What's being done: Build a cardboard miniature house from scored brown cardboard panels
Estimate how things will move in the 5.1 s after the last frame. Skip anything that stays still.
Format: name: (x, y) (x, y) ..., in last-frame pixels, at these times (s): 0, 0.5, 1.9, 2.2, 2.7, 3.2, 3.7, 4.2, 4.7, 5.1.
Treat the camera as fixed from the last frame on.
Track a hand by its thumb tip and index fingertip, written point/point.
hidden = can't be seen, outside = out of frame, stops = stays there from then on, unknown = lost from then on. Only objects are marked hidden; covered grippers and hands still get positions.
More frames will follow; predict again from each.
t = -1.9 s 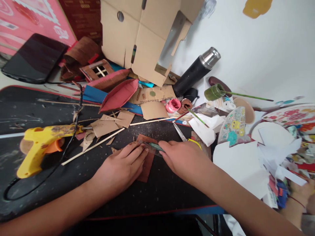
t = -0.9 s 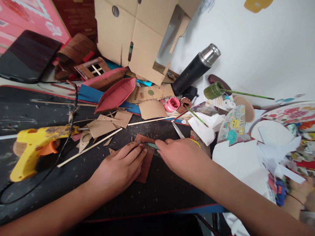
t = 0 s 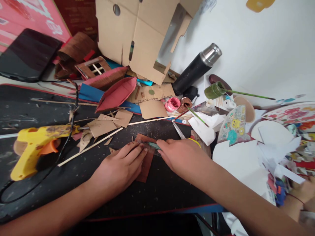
green craft knife: (154, 146) (155, 145) (154, 146) (156, 147) (158, 148) (159, 147) (163, 149) stops
right hand: (161, 149)/(163, 148) (162, 150)/(163, 149) (167, 150)/(162, 146) (169, 151)/(164, 147) (175, 152)/(167, 150) (169, 152)/(167, 151) (172, 154)/(172, 154) stops

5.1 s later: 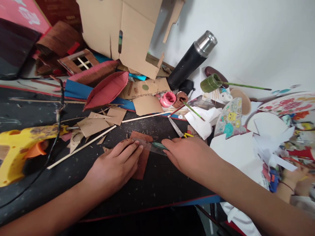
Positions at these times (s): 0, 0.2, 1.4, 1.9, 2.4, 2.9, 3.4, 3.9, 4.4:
green craft knife: (159, 146) (159, 146) (159, 144) (158, 145) (156, 144) (152, 144) (150, 142) stops
right hand: (169, 149)/(169, 150) (168, 150)/(168, 150) (169, 149)/(168, 148) (167, 149)/(167, 148) (167, 148)/(165, 148) (159, 148)/(161, 147) (158, 147)/(157, 143) (157, 145)/(156, 145) (159, 148)/(158, 144)

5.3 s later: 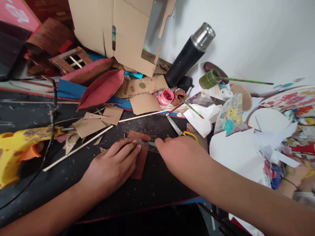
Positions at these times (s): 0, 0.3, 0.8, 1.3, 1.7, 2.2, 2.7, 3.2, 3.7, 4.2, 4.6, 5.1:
green craft knife: (153, 144) (155, 144) (154, 144) (160, 145) (158, 145) (164, 149) (167, 148) (169, 146) (168, 144) (162, 140) stops
clear plastic ruler: (148, 147) (148, 147) (148, 146) (149, 146) (149, 148) (149, 144) (153, 143) (156, 141) (154, 139) stops
brown painted cardboard panel: (138, 156) (139, 156) (138, 156) (138, 156) (136, 158) (133, 159) (134, 157) (149, 148) (149, 143) stops
left hand: (134, 159)/(139, 147) (133, 157)/(140, 147) (133, 158)/(140, 147) (134, 158)/(142, 149) (131, 155)/(138, 146) (120, 152)/(124, 135) (120, 166)/(135, 136) (142, 163)/(139, 128) (136, 155)/(136, 138) (140, 152)/(144, 142) stops
right hand: (167, 149)/(162, 148) (167, 148)/(164, 147) (166, 148)/(163, 148) (162, 151)/(163, 146) (161, 153)/(162, 147) (162, 156)/(165, 150) (165, 155)/(166, 150) (166, 153)/(168, 149) (167, 151)/(171, 147) (164, 147)/(167, 141) (164, 148)/(166, 142) (166, 147)/(168, 143)

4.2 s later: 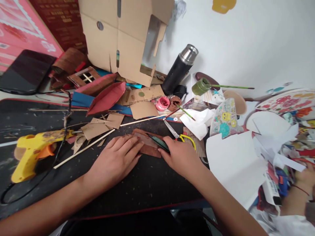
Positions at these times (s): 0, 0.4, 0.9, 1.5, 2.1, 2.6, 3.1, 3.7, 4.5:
right hand: (161, 149)/(165, 144) (161, 150)/(164, 144) (164, 149)/(166, 145) (164, 149)/(164, 144) (164, 149)/(164, 143) (164, 149)/(164, 143) (164, 149)/(165, 144) (164, 148)/(165, 143) (157, 147)/(154, 141)

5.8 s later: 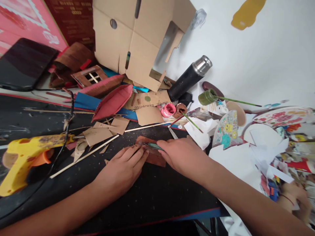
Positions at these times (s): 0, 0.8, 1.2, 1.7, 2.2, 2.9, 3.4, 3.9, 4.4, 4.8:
right hand: (162, 151)/(163, 149) (164, 152)/(164, 149) (166, 152)/(165, 151) (165, 153)/(165, 150) (163, 150)/(163, 149) (161, 152)/(163, 149) (162, 151)/(163, 149) (162, 151)/(163, 150) (155, 146)/(151, 146) (164, 151)/(161, 147)

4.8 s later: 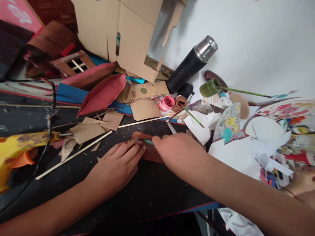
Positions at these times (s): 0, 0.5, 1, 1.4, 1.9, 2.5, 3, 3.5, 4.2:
green craft knife: (149, 142) (149, 142) (153, 142) (154, 143) (156, 143) (152, 142) (154, 142) (153, 143) (147, 141)
right hand: (161, 148)/(158, 143) (163, 148)/(161, 144) (161, 146)/(160, 145) (163, 147)/(162, 145) (163, 149)/(164, 146) (160, 146)/(161, 145) (160, 148)/(160, 145) (160, 147)/(161, 145) (155, 146)/(157, 145)

